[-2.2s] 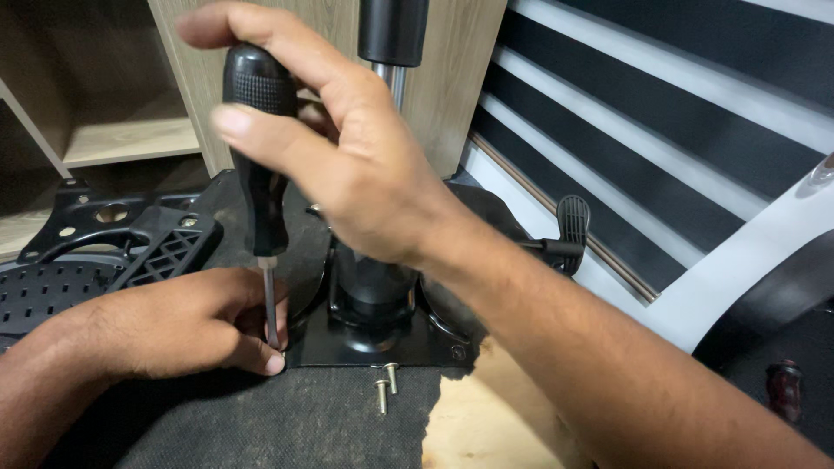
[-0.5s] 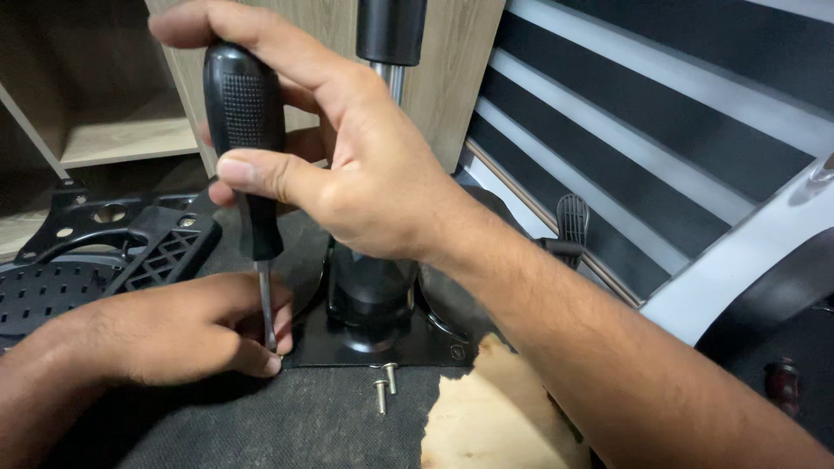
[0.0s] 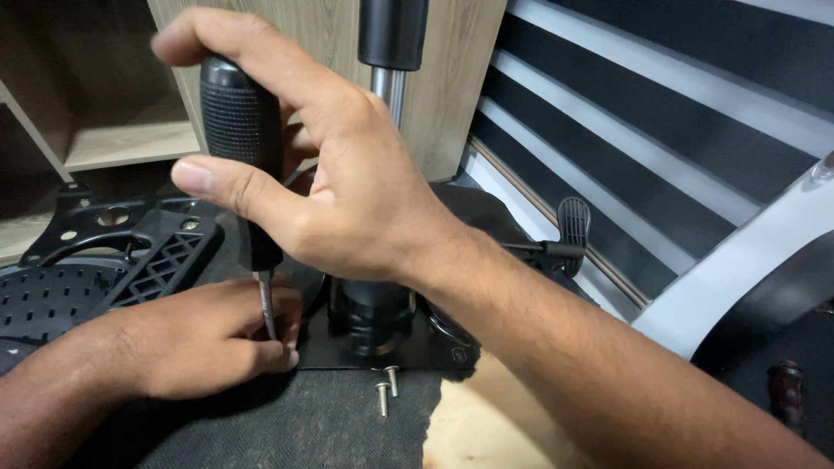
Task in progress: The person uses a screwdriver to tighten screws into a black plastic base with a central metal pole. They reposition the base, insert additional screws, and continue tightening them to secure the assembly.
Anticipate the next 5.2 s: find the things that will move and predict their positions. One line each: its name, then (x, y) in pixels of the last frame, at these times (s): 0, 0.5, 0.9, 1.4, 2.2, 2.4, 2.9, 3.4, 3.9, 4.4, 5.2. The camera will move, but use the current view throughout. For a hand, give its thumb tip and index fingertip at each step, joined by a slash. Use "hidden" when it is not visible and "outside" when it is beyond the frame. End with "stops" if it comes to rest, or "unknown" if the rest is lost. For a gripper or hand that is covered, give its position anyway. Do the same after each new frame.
black-handled screwdriver: (257, 228) hidden (260, 226) (250, 226) (380, 146) (485, 147) (766, 294) outside outside stops
silver screw: (383, 399) (383, 399) (383, 399) (383, 399) (383, 399) (383, 399) (391, 392) (409, 413) (440, 412) (431, 399) hidden
silver screw: (394, 380) (394, 380) (394, 380) (394, 380) (394, 380) (394, 380) (401, 389) (423, 408) hidden hidden hidden
left hand: (286, 359)/(273, 351) (292, 362)/(277, 351) (289, 365)/(275, 356) (282, 366)/(273, 357) (296, 370)/(271, 340) (356, 409)/(311, 387) (399, 420)/(408, 385) (413, 441)/(433, 408) (437, 439)/(445, 412) (442, 415)/(444, 386) (419, 406)/(445, 384)
right hand: (205, 183)/(197, 61) (208, 171)/(191, 59) (221, 171)/(179, 56) (209, 164)/(186, 51) (371, 27)/(364, 28) (455, 28)/(440, 38) (720, 290)/(740, 241) outside (470, 432)/(467, 344) (528, 390)/(523, 367) outside

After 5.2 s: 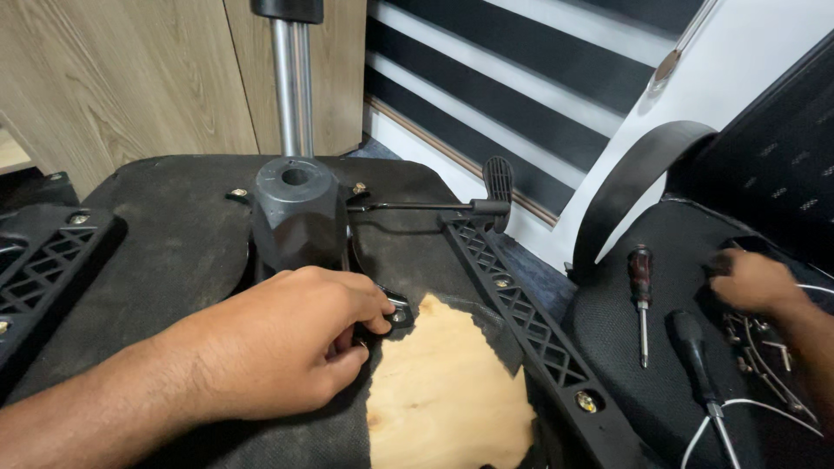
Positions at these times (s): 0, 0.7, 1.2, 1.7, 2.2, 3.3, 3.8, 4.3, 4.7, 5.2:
silver screw: hidden hidden hidden (377, 287) (366, 275) (365, 279) (365, 285) (377, 301) (372, 312) (366, 301)
small metal washer: hidden hidden hidden (705, 164) (378, 275) (370, 277) (370, 283) (382, 300) (375, 314) (369, 300)
left hand: (357, 352)/(381, 327) (351, 360)/(354, 355) (373, 347)/(373, 338) (379, 300)/(383, 280) (367, 284)/(365, 267) (359, 287)/(368, 280) (362, 296)/(370, 278) (365, 308)/(371, 300) (374, 333)/(365, 315) (372, 315)/(374, 291)
right hand: (719, 288)/(726, 266) (717, 293)/(722, 279) (728, 319)/(729, 311) (723, 164)/(726, 154) (371, 267)/(360, 269) (381, 278)/(365, 265) (377, 294)/(362, 271) (422, 261)/(417, 248) (702, 296)/(721, 270) (707, 261)/(732, 245)

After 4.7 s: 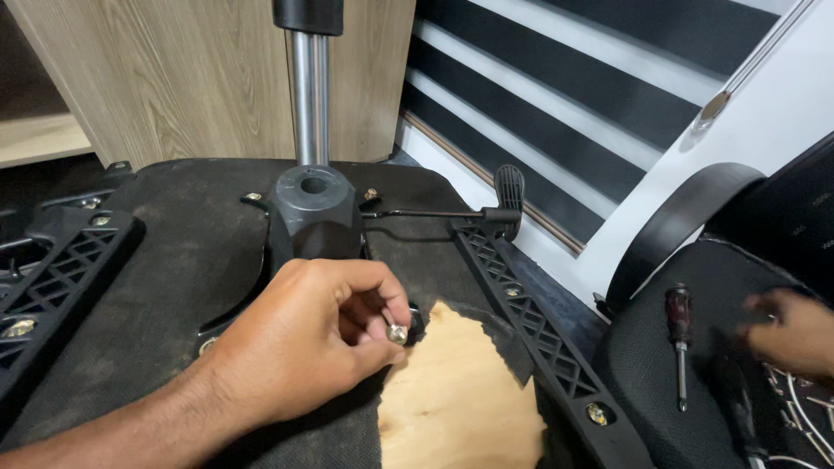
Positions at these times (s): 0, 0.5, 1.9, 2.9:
black-handled screwdriver: (743, 419) hidden (448, 194) (469, 217)
silver screw: (396, 334) (391, 321) (373, 352) (375, 347)
small metal washer: (399, 335) (394, 321) (377, 352) (379, 347)
left hand: (397, 354)/(389, 336) (396, 336)/(400, 312) (373, 367)/(385, 355) (380, 362)/(390, 348)
right hand: (735, 336)/(756, 309) (741, 299)/(769, 284) (504, 46)/(457, 102) (547, 57)/(485, 141)

